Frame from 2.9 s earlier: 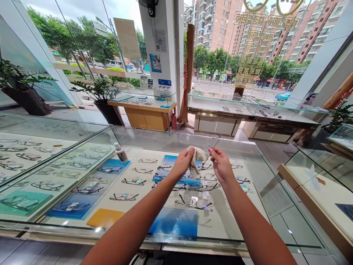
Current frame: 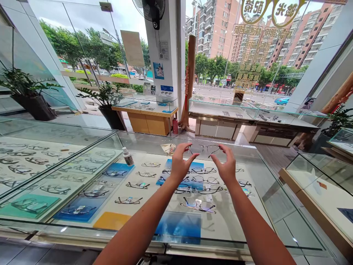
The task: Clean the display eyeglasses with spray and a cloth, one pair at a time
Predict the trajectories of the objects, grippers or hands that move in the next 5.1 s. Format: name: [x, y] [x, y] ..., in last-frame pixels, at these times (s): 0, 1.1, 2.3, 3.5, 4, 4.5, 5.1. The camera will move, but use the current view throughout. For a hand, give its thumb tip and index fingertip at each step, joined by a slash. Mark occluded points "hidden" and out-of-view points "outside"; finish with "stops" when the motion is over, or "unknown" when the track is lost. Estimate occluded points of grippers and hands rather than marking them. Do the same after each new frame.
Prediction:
dark half-rim eyeglasses: [204, 149] [210, 117] [214, 114] [213, 112] [215, 112] [213, 110] [210, 111]
left hand: [198, 153]/[193, 144] [194, 119]/[183, 109] [194, 122]/[182, 102] [194, 119]/[187, 106] [198, 120]/[190, 106] [198, 120]/[186, 104] [198, 123]/[184, 104]
right hand: [213, 154]/[218, 145] [225, 126]/[235, 113] [228, 128]/[244, 108] [227, 125]/[242, 107] [229, 125]/[245, 107] [231, 123]/[245, 105] [230, 122]/[239, 106]

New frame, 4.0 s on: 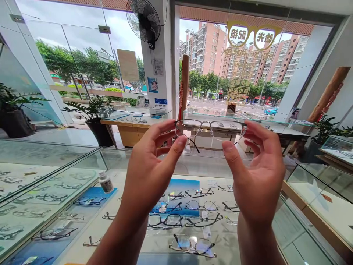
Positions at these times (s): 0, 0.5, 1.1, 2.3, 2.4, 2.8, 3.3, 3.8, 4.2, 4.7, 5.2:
dark half-rim eyeglasses: [210, 130] [209, 127] [207, 128] [203, 131] [201, 130] [195, 133] [191, 132] [193, 133] [197, 139] [199, 142] [205, 138]
left hand: [189, 140]/[180, 123] [188, 140]/[174, 121] [188, 144]/[169, 122] [194, 138]/[169, 119] [193, 137]/[167, 119] [186, 133]/[162, 117] [187, 136]/[151, 113] [187, 135]/[161, 114] [198, 146]/[181, 116] [205, 156]/[193, 120] [206, 144]/[203, 145]
right hand: [227, 144]/[246, 122] [230, 142]/[244, 120] [229, 141]/[237, 121] [215, 147]/[234, 126] [214, 147]/[232, 128] [210, 149]/[227, 128] [225, 138]/[226, 128] [223, 139]/[219, 134] [213, 144]/[213, 141] [204, 156]/[204, 155] [207, 145]/[201, 141]

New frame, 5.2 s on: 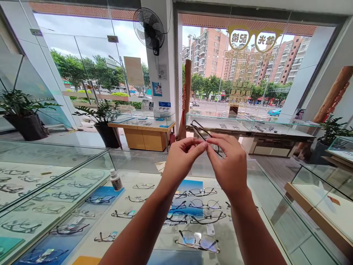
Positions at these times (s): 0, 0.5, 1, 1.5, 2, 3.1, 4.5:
dark half-rim eyeglasses: [207, 138] [209, 151] [238, 176] [245, 191] [246, 193] [241, 196] [241, 196]
thin metal-frame eyeglasses: [232, 187] [232, 187] [232, 187] [232, 187] [232, 187] [191, 163] [201, 166]
left hand: [209, 143]/[206, 145] [212, 149]/[209, 155] [227, 176]/[225, 179] [238, 189]/[235, 189] [239, 192]/[236, 191] [195, 167]/[194, 168] [203, 174]/[201, 174]
right hand: [209, 144]/[204, 140] [241, 143]/[251, 162] [267, 164]/[273, 178] [266, 165]/[270, 179] [265, 165]/[270, 179] [266, 170]/[273, 181] [203, 173]/[203, 176]

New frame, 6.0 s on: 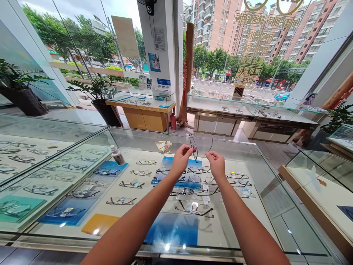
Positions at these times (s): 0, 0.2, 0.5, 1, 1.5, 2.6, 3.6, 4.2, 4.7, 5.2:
thin metal-frame eyeglasses: [197, 148] [191, 146] [193, 145] [201, 146] [202, 146] [203, 150] [212, 148] [211, 145] [203, 147] [197, 149]
small spray bottle: [117, 155] [117, 155] [117, 155] [117, 155] [117, 155] [117, 155] [114, 155] [180, 151] [184, 152] [188, 155]
left hand: [194, 148]/[192, 150] [191, 145]/[189, 148] [192, 147]/[191, 148] [193, 153]/[196, 154] [195, 150]/[194, 151] [200, 155]/[201, 157] [124, 148]/[115, 150] [171, 137]/[183, 154] [191, 147]/[188, 156] [195, 151]/[189, 159]
right hand: [206, 152]/[205, 156] [207, 153]/[207, 155] [202, 154]/[199, 159] [203, 156]/[206, 144] [205, 155]/[205, 148] [199, 157]/[198, 156] [210, 153]/[208, 153] [209, 152]/[206, 153] [204, 153]/[201, 158] [199, 156]/[197, 161]

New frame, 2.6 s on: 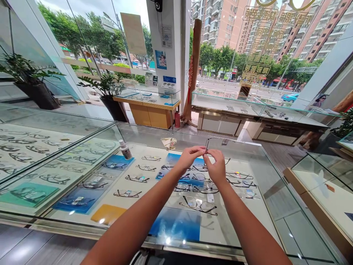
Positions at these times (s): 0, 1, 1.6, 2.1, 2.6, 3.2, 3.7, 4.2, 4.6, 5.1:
thin metal-frame eyeglasses: [208, 148] [217, 146] [216, 143] [209, 145] [203, 147] [212, 146] [211, 145] [218, 149] stops
small spray bottle: [125, 150] [121, 149] [187, 148] [190, 149] [194, 152] [199, 157] [201, 158] [146, 137] [140, 142] [138, 144]
left hand: [206, 152]/[206, 154] [131, 143]/[122, 144] [178, 133]/[189, 151] [197, 145]/[193, 153] [201, 149]/[194, 156] [208, 158]/[198, 160] [210, 160]/[202, 162] [151, 133]/[149, 136] [144, 141]/[141, 143] [144, 141]/[135, 143]
right hand: [204, 154]/[203, 153] [215, 151]/[213, 151] [215, 150]/[211, 151] [210, 151]/[206, 156] [205, 154]/[202, 159] [215, 148]/[212, 152] [213, 149]/[211, 152] [221, 146]/[220, 147] stops

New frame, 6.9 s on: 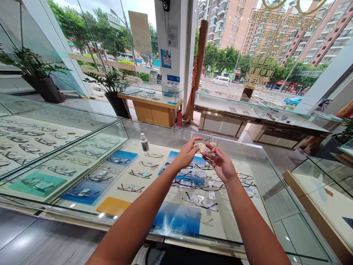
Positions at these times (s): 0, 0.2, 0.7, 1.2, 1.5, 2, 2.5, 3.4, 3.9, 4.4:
thin metal-frame eyeglasses: [211, 148] [211, 148] [212, 148] [212, 149] [211, 148] [212, 148] [216, 149] [216, 151] stops
beige cleaning cloth: [203, 149] [203, 148] [206, 150] [208, 153] [202, 150] [199, 146] [200, 141] [206, 154] [206, 152] [209, 156]
left hand: [197, 147]/[203, 140] [198, 146]/[202, 139] [203, 153]/[211, 147] [203, 155]/[210, 150] [202, 150]/[206, 147] [198, 144]/[199, 141] [198, 140]/[195, 137] [208, 151]/[208, 150] [203, 145]/[203, 147] [206, 150]/[208, 151]

